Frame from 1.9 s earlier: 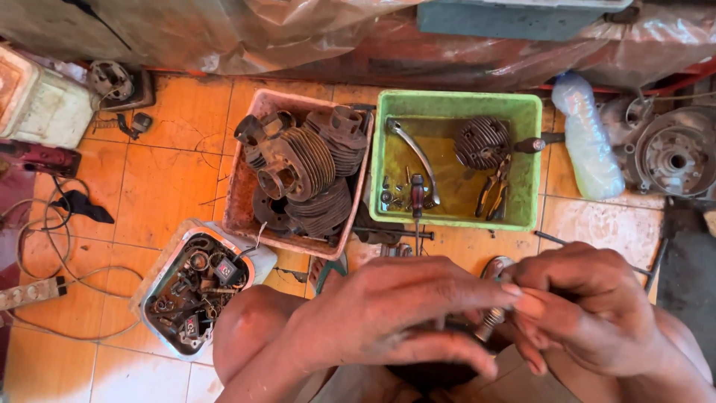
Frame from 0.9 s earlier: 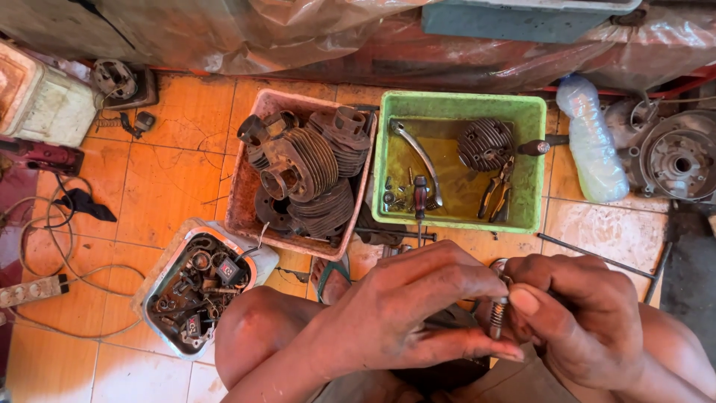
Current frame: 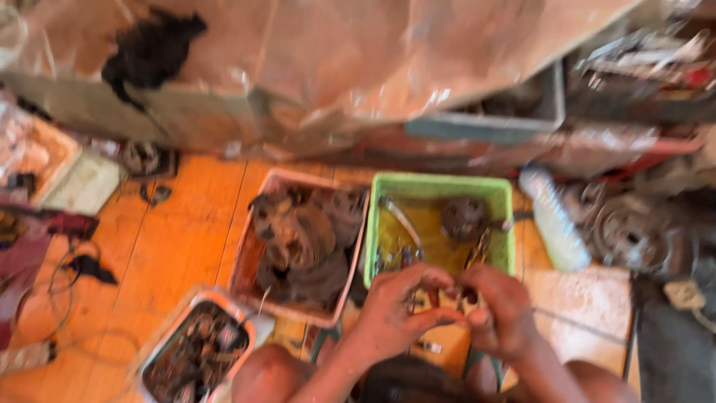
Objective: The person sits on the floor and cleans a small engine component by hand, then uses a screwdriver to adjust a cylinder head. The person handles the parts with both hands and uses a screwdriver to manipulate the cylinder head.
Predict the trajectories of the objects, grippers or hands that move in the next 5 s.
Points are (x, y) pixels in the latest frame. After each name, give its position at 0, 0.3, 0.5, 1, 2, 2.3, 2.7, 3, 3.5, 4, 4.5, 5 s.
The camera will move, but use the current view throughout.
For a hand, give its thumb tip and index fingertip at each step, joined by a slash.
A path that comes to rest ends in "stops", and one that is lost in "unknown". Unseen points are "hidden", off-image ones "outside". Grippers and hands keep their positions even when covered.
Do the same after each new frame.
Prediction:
small metal engine component with spring: (450, 298) (444, 277) (445, 270) (441, 253) (449, 247) (441, 252) (431, 264) (429, 276) (432, 300) (437, 297) (431, 292) (444, 310)
left hand: (460, 320)/(451, 288) (440, 270)/(435, 276) (439, 260)/(439, 265) (447, 248)/(443, 248) (441, 248)/(440, 249) (431, 251)/(433, 248) (442, 285)/(432, 264) (461, 317)/(427, 267) (459, 355)/(429, 288) (457, 347)/(439, 286) (456, 346)/(422, 279) (445, 362)/(438, 291)
right hand: (468, 312)/(457, 283) (434, 295)/(441, 280) (437, 285)/(444, 263) (439, 267)/(457, 265) (444, 266)/(458, 265) (434, 271)/(452, 270) (428, 282)/(453, 281) (420, 294)/(446, 286) (431, 327)/(453, 300) (422, 315)/(461, 299) (419, 328)/(450, 283) (428, 331)/(459, 293)

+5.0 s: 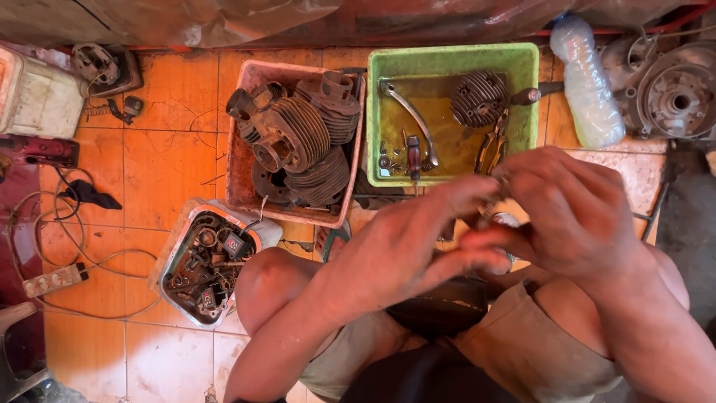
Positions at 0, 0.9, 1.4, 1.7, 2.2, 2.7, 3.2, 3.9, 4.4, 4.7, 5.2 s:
small metal engine component with spring: (488, 207) (497, 248) (489, 257) (483, 255) (491, 254) (496, 257) (485, 262) (465, 257) (461, 270) (464, 266) (467, 250)
left hand: (493, 270)/(485, 185) (522, 308)/(457, 233) (530, 308)/(464, 236) (525, 296)/(459, 237) (528, 282)/(461, 247) (531, 292)/(465, 263) (519, 297)/(460, 267) (500, 297)/(457, 264) (479, 300)/(459, 268) (479, 294)/(457, 268) (477, 269)/(446, 275)
right hand: (462, 231)/(506, 183) (462, 277)/(516, 239) (471, 291)/(503, 250) (497, 276)/(498, 253) (482, 288)/(490, 261) (475, 295)/(505, 272) (459, 289)/(489, 266) (443, 274)/(472, 256) (444, 282)/(469, 270) (456, 267)/(470, 263) (445, 263)/(474, 257)

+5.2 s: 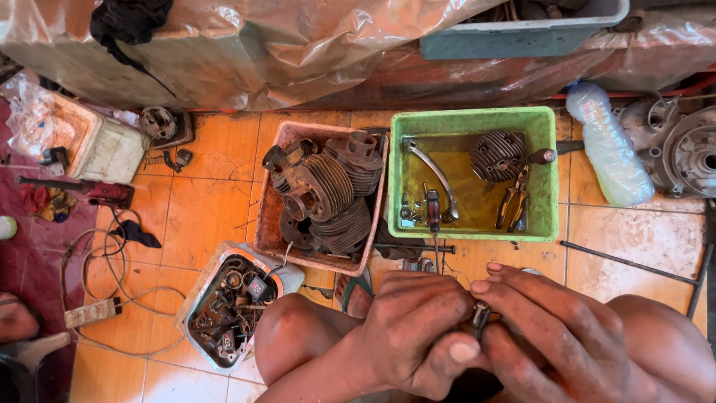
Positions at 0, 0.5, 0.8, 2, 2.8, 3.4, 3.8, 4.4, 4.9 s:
small metal engine component with spring: (479, 317) (470, 309) (472, 322) (491, 318) (482, 232) (477, 189) hidden hidden hidden
left hand: (483, 339)/(457, 340) (479, 322)/(469, 321) (474, 329)/(478, 314) (498, 327)/(485, 294) (479, 266)/(477, 223) (488, 217)/(477, 171) (460, 181)/(451, 171) (450, 205)/(446, 199) (423, 209)/(431, 190)
right hand: (459, 327)/(487, 323) (455, 331)/(483, 321) (471, 325)/(493, 333) (477, 296)/(481, 271) (495, 247)/(472, 194) (498, 173)/(473, 176) (493, 166)/(481, 176) (448, 205)/(461, 198) (432, 209)/(450, 212)

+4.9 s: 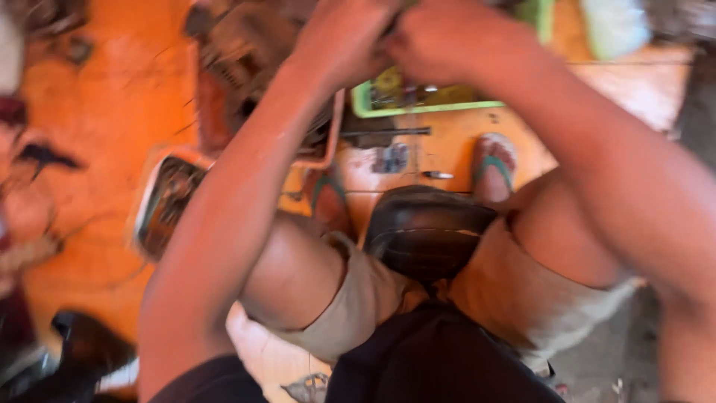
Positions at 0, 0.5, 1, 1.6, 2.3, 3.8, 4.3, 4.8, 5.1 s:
grey metal carburetor body: (390, 158) (390, 158) (390, 158) (390, 158) (390, 158) (371, 123) (382, 122) (404, 116) (412, 115)
left hand: (381, 52)/(388, 22) (383, 34)/(385, 17) (379, 25)/(384, 4) (366, 64)/(359, 45) (340, 89)/(330, 78) (374, 120)/(367, 124) (347, 122)/(393, 99) (392, 108)/(437, 105) (380, 107)/(419, 83)
right hand: (390, 45)/(413, 52) (375, 24)/(397, 25) unknown

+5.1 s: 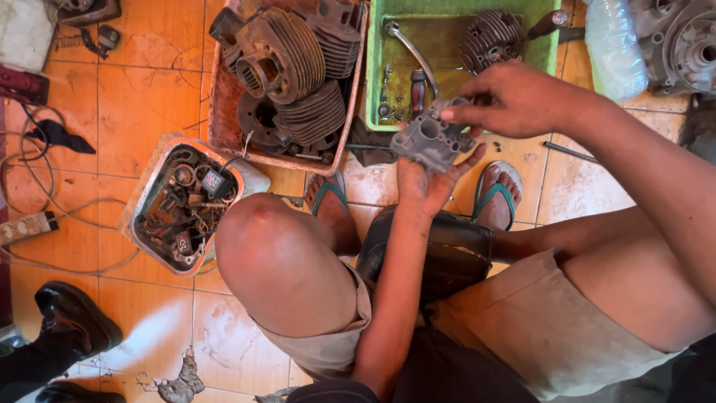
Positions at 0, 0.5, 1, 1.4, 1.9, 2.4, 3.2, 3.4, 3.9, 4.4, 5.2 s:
grey metal carburetor body: (432, 137) (428, 144) (430, 140) (445, 141) (414, 140) (408, 163) (423, 160) stops
long black-handled screwdriver: (540, 28) (540, 28) (540, 28) (534, 32) (609, 18) (554, 173) (563, 155) (556, 154) (546, 156) (546, 154) (547, 148)
left hand: (400, 126)/(440, 108) (387, 126)/(426, 116) (391, 116)/(423, 119) (406, 123)/(436, 120) (395, 131)/(402, 109) (398, 152)/(408, 137) (415, 153)/(420, 139) stops
right hand: (452, 117)/(470, 116) (455, 103)/(476, 105) (542, 39)/(570, 37) (548, 44)/(556, 38) (680, 12)/(621, 5) (681, 189)/(658, 143) (656, 192)/(648, 146) (648, 191)/(639, 144) (645, 192)/(636, 149) (643, 189)/(633, 148) (632, 176)/(624, 142)

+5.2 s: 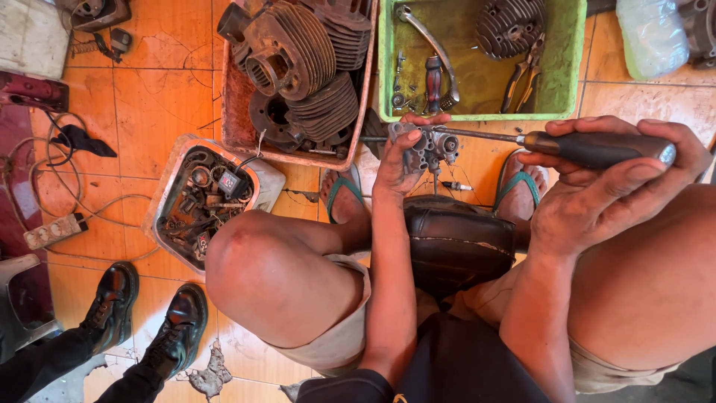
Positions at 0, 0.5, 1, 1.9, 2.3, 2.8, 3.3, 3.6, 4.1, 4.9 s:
grey metal carburetor body: (425, 147) (425, 148) (410, 142) (409, 147) (408, 147) (407, 144) (408, 146) (408, 142) (409, 144) (437, 137)
long black-handled screwdriver: (550, 143) (536, 171) (495, 103) (471, 89) (470, 92) (468, 79) (468, 72) (478, 63) (444, 73) (499, 43)
left hand: (417, 136)/(422, 123) (420, 142)/(422, 126) (406, 136)/(405, 125) (396, 132)/(404, 125) (392, 132)/(402, 125) (393, 127)/(401, 123) (393, 129)/(401, 123) (392, 129)/(400, 123) (392, 128)/(403, 122) (412, 112)/(431, 107)
right hand: (655, 169)/(649, 126) (568, 167)/(596, 185) (510, 99)/(545, 102) (487, 89)/(474, 47) (513, 97)/(483, 70) (488, 76)/(495, 59) (467, 59)/(496, 61) (498, 68)/(497, 39) (438, 58)/(437, 17) (478, 77)/outside

